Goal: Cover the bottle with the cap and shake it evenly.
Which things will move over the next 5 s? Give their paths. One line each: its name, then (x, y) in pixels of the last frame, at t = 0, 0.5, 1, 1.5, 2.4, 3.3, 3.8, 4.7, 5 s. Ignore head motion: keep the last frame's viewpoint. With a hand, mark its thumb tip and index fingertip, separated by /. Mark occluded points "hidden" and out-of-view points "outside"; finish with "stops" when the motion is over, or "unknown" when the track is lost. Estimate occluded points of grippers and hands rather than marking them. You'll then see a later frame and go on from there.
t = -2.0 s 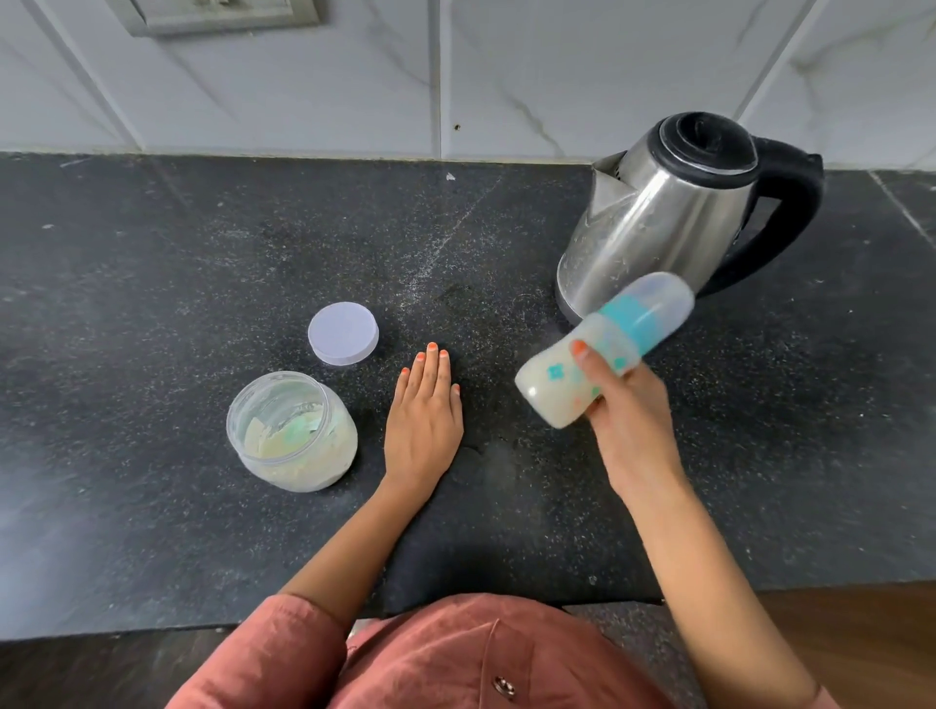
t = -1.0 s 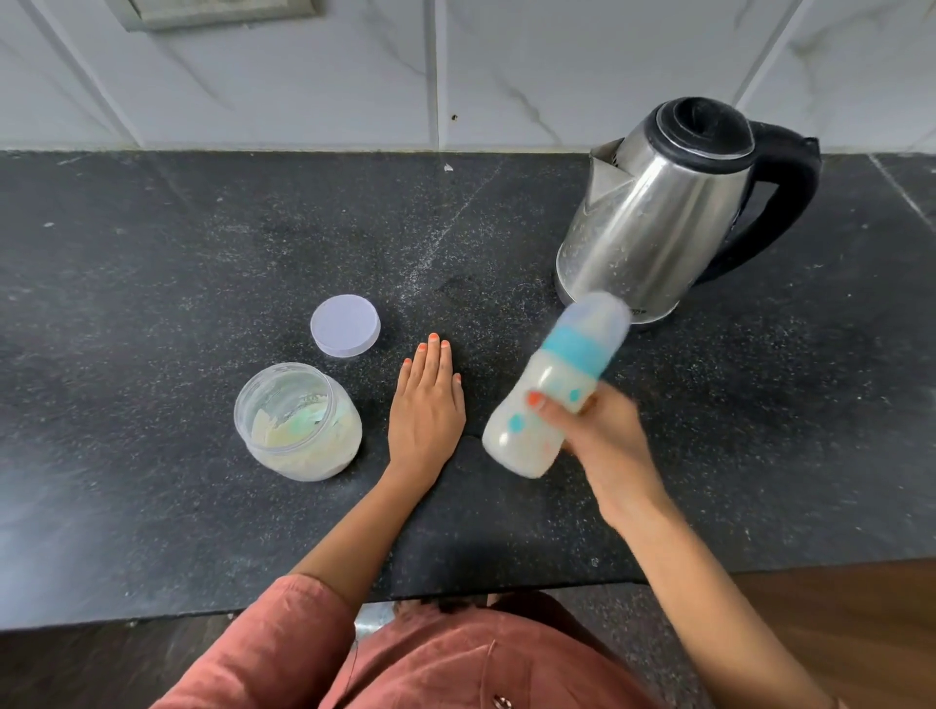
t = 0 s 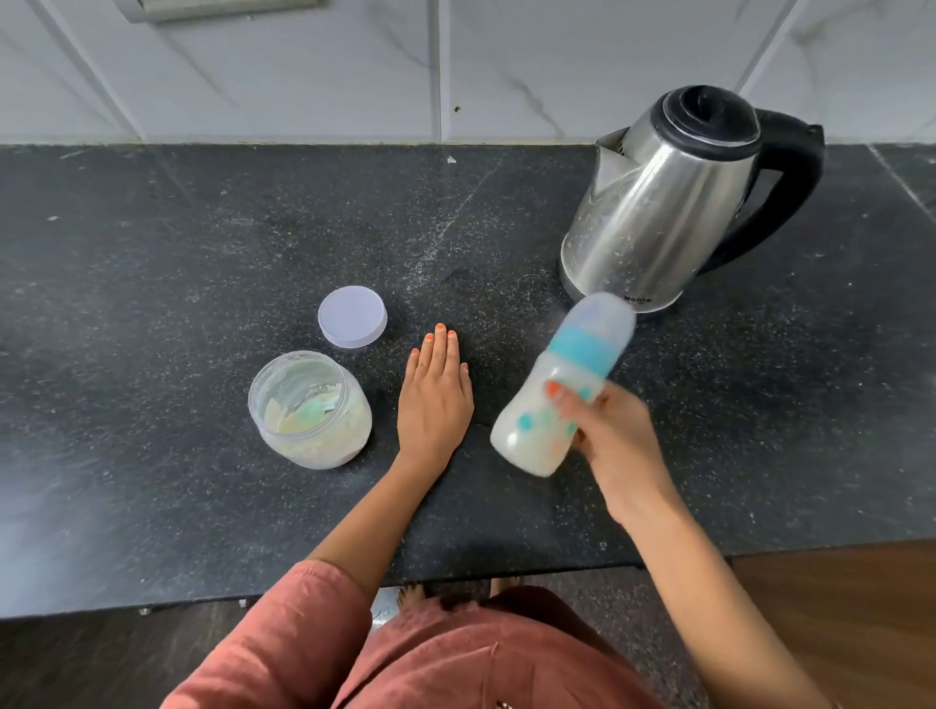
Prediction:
baby bottle with blue collar: (563, 384) (613, 360) (593, 377) (541, 424) (537, 429) (569, 406) (629, 365) stops
right hand: (543, 386)/(550, 368) (591, 353)/(598, 338) (570, 369)/(576, 354) (514, 428)/(524, 408) (513, 444)/(522, 422) (554, 410)/(552, 390) (612, 356)/(612, 342) stops

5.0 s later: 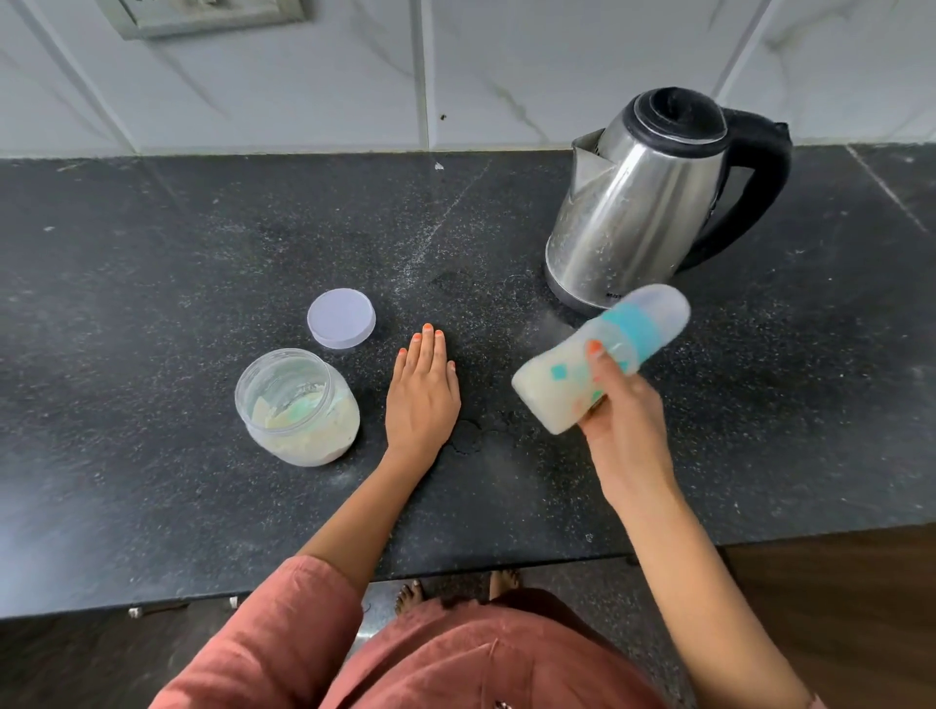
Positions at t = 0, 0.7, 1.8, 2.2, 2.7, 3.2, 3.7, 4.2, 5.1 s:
baby bottle with blue collar: (600, 358) (548, 397) (548, 398) (568, 386) (543, 417) (588, 379) (625, 359) (568, 395) (580, 401)
right hand: (585, 348)/(587, 333) (529, 400)/(532, 383) (526, 399)/(533, 383) (547, 381)/(552, 366) (528, 424)/(529, 407) (581, 373)/(573, 359) (610, 348)/(609, 335) (544, 398)/(552, 377) (581, 392)/(562, 374)

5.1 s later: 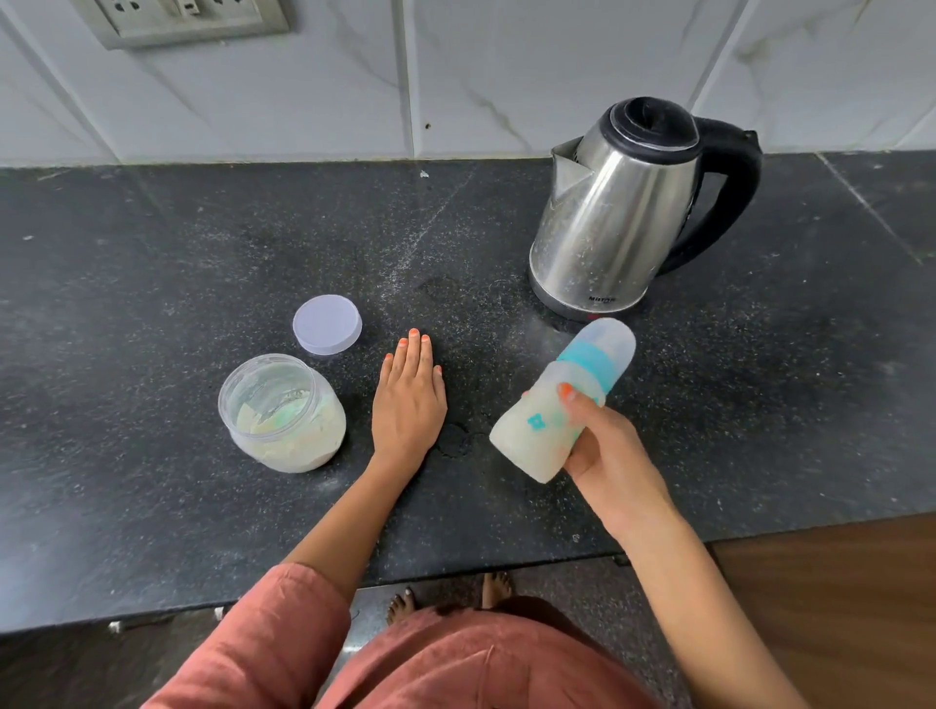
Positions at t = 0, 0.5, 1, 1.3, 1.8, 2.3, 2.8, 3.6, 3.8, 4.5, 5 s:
baby bottle with blue collar: (562, 401) (567, 408) (601, 370) (624, 360) (553, 408) (557, 403) (605, 363) (593, 371) (523, 430) (586, 375) (535, 414)
right hand: (562, 392)/(544, 375) (598, 375)/(536, 374) (593, 363)/(574, 343) (617, 349)/(603, 333) (535, 418)/(539, 391) (549, 405)/(542, 384) (598, 353)/(588, 339) (575, 364)/(575, 346) (497, 447)/(503, 418) (565, 369)/(569, 353) (516, 424)/(516, 400)

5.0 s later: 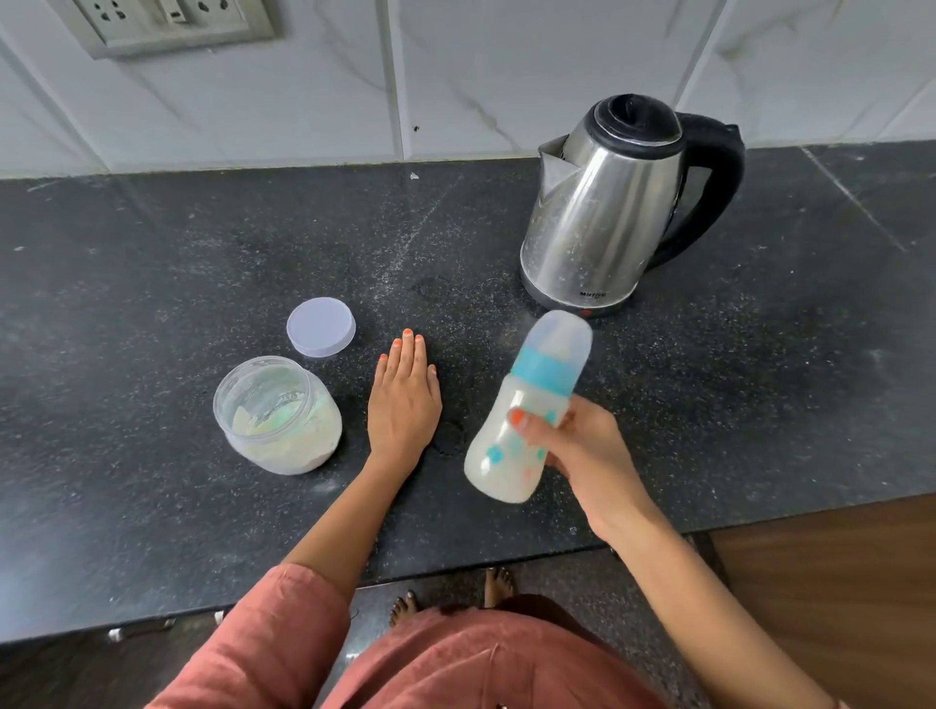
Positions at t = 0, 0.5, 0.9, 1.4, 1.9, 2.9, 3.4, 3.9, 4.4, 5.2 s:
baby bottle with blue collar: (528, 408) (533, 407) (524, 413) (561, 376) (593, 349) (526, 407) (568, 369) (597, 350) (531, 389) (520, 405)
right hand: (509, 418)/(509, 395) (511, 419)/(518, 395) (500, 432)/(506, 403) (554, 373)/(547, 355) (569, 342)/(572, 327) (503, 422)/(516, 397) (565, 361)/(555, 352) (579, 342)/(579, 330) (519, 397)/(516, 378) (520, 404)/(504, 391)

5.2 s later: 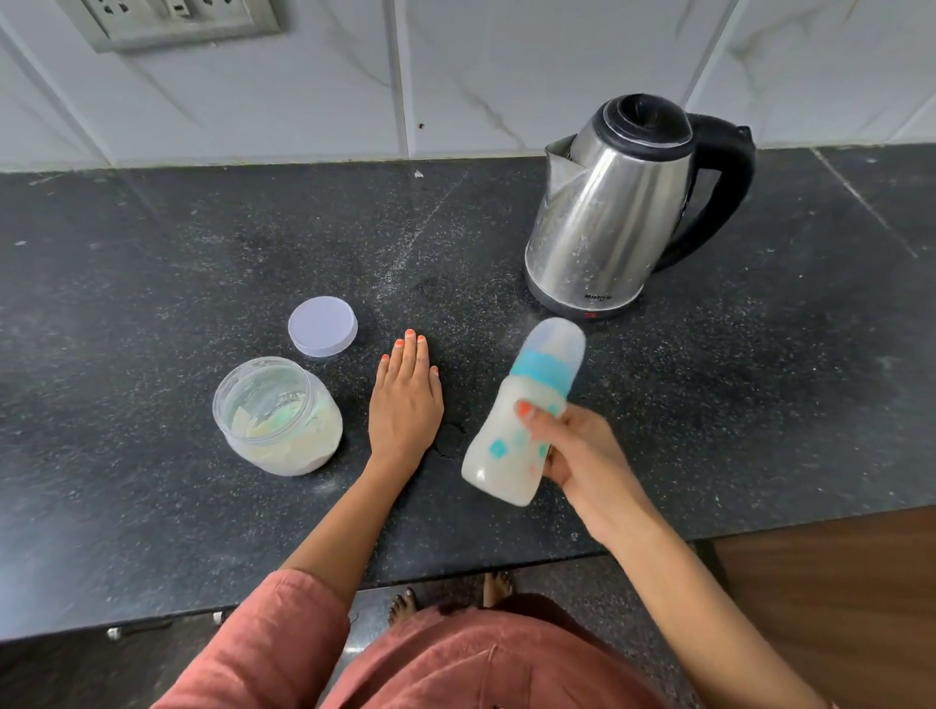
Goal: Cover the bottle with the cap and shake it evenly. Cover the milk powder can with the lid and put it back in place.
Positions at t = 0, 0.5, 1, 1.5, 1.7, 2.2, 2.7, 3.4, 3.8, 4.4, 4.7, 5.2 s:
baby bottle with blue collar: (524, 412) (523, 422) (574, 373) (566, 375) (522, 387) (476, 263) (463, 254) stops
round lavender lid: (322, 326) (322, 326) (322, 326) (322, 326) (322, 326) (322, 326) (322, 326) (322, 326) (322, 326) (322, 326) (327, 326) (315, 305)
left hand: (428, 366)/(414, 333) (429, 368)/(414, 335) (428, 366)/(413, 333) (429, 368)/(415, 336) (429, 367)/(416, 333) (430, 368)/(416, 347) (431, 369)/(419, 352) (426, 360)/(419, 333) (402, 337)/(404, 305) (254, 478)/(230, 359) (285, 468)/(258, 363) (286, 461)/(266, 365)
right hand: (524, 410)/(507, 396) (516, 428)/(506, 408) (562, 367)/(556, 352) (550, 371)/(550, 359) (501, 398)/(511, 379) (451, 282)/(478, 256) (440, 274)/(469, 242) (482, 313)/(483, 288) (413, 368)/(409, 345) (312, 344)/(322, 294) (306, 357)/(300, 295) (283, 329)/(284, 265)

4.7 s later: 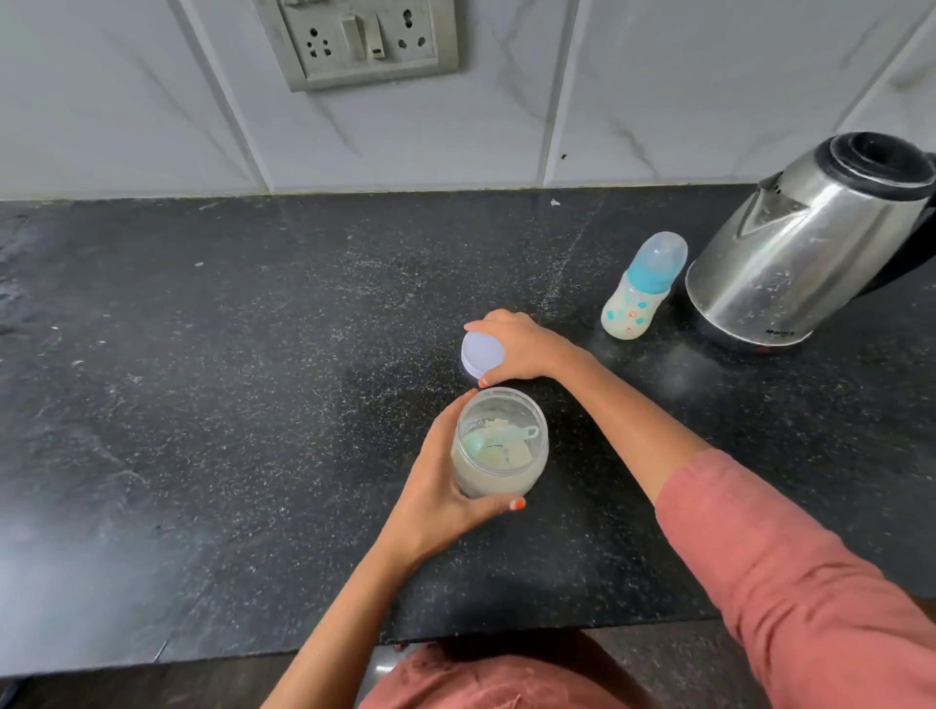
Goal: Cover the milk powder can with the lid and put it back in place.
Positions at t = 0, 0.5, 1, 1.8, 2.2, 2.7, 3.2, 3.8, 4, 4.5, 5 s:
round lavender lid: (490, 352) (498, 333) (505, 422) (497, 421) stops
right hand: (481, 383)/(468, 321) (483, 357)/(474, 294) (494, 467)/(460, 371) (487, 465)/(497, 382) (494, 476)/(443, 391) (506, 480)/(438, 405) (503, 476)/(442, 397) (496, 476)/(441, 401) (449, 459)/(473, 369) (453, 455)/(475, 372) (472, 462)/(460, 377)

